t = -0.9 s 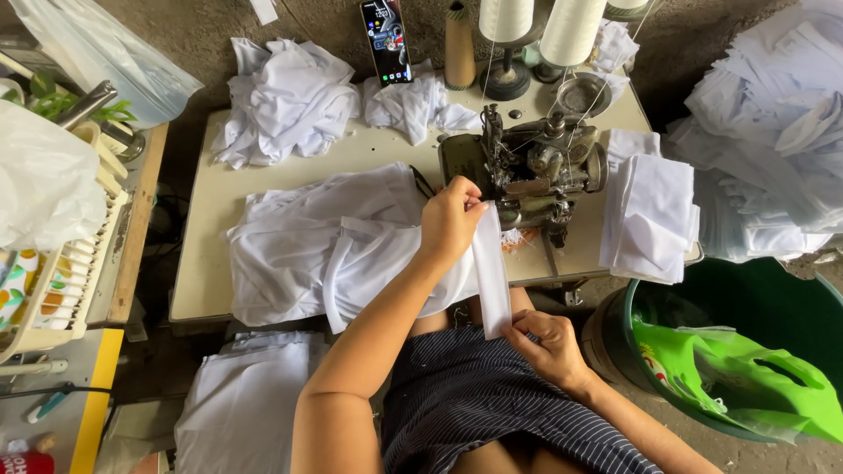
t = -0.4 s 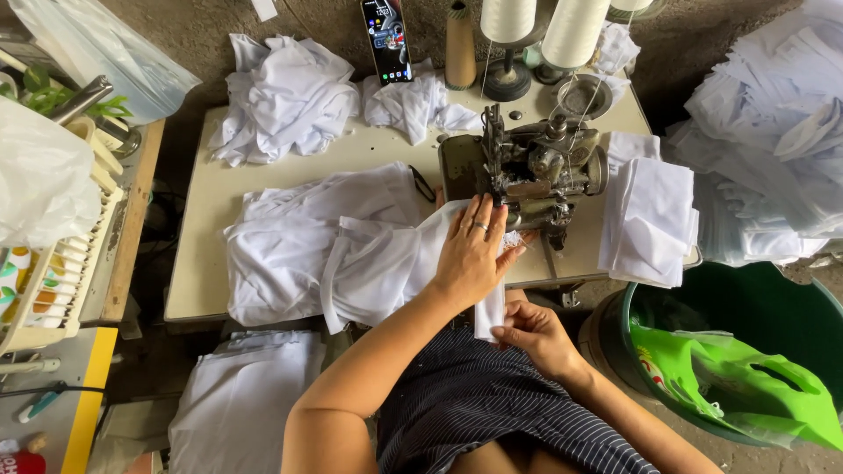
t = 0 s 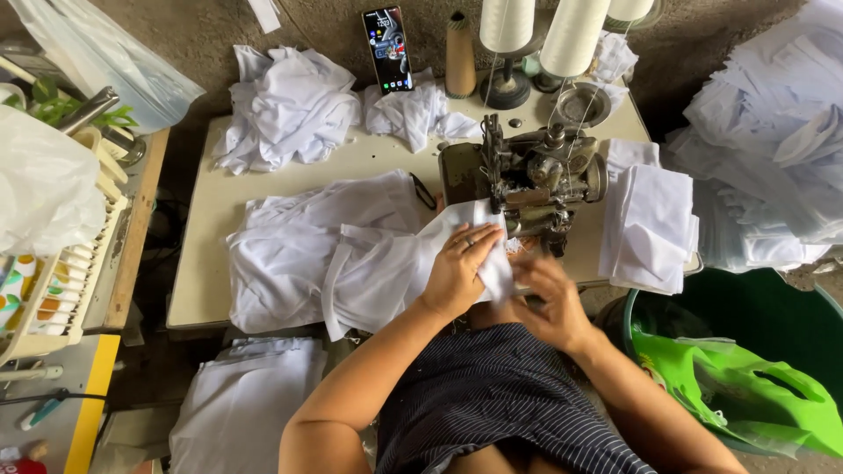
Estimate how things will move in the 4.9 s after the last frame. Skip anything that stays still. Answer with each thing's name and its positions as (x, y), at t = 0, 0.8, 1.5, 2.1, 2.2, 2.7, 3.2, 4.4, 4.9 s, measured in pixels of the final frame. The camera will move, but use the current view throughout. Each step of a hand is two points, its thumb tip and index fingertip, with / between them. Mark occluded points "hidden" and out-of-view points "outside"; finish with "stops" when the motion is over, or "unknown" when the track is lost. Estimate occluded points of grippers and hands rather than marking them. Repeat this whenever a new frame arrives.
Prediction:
white fabric garment piece: (402, 273) (403, 263) (406, 250) (404, 244) (405, 244) (386, 251) (416, 283) (335, 249) (329, 250)
folded white fabric strip: (495, 261) (490, 238) (478, 197) (465, 176) (465, 177) hidden hidden hidden hidden
left hand: (493, 248)/(503, 234) (487, 255)/(502, 236) (497, 247)/(502, 233) (500, 235)/(499, 232) (500, 234)/(499, 231) (483, 186)/(463, 154) (524, 263)/(530, 237) (411, 266)/(398, 253) (409, 256)/(412, 253)
right hand: (510, 294)/(505, 291) (520, 243)/(504, 234) (512, 239)/(502, 234) (527, 245)/(512, 241) (533, 248)/(518, 243) (498, 285)/(493, 276) (459, 319)/(465, 297) (454, 296)/(449, 285) (413, 260)/(418, 259)

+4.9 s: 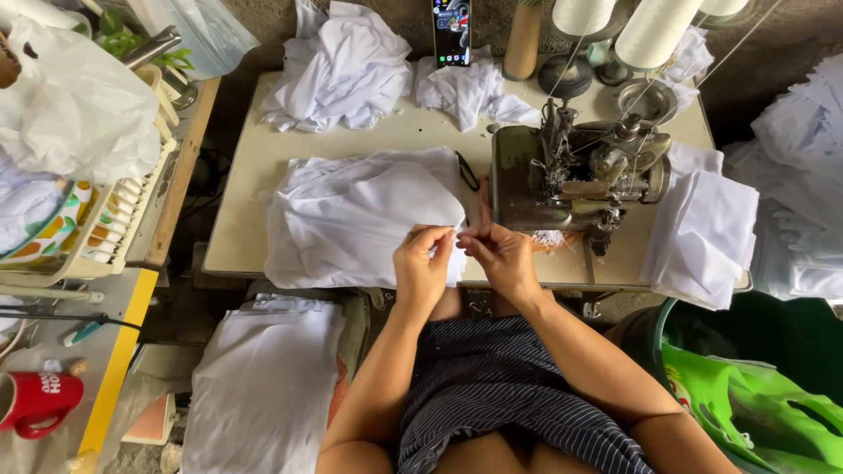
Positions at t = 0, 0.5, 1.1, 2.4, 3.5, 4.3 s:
white fabric garment piece: (373, 217) (372, 215) (366, 218) (445, 239) (448, 241) (462, 242)
folded white fabric strip: (701, 266) (701, 266) (701, 266) (701, 266) (698, 253) (609, 273)
left hand: (452, 234)/(455, 231) (430, 228)/(434, 228) (438, 230)/(443, 231) (483, 114)/(465, 108) (574, 250)/(566, 207) (620, 256)/(631, 256)
right hand: (454, 238)/(459, 238) (471, 254)/(470, 254) (448, 233)/(451, 233) (509, 317)/(499, 307) (675, 260)/(700, 246) (639, 252)/(648, 248)

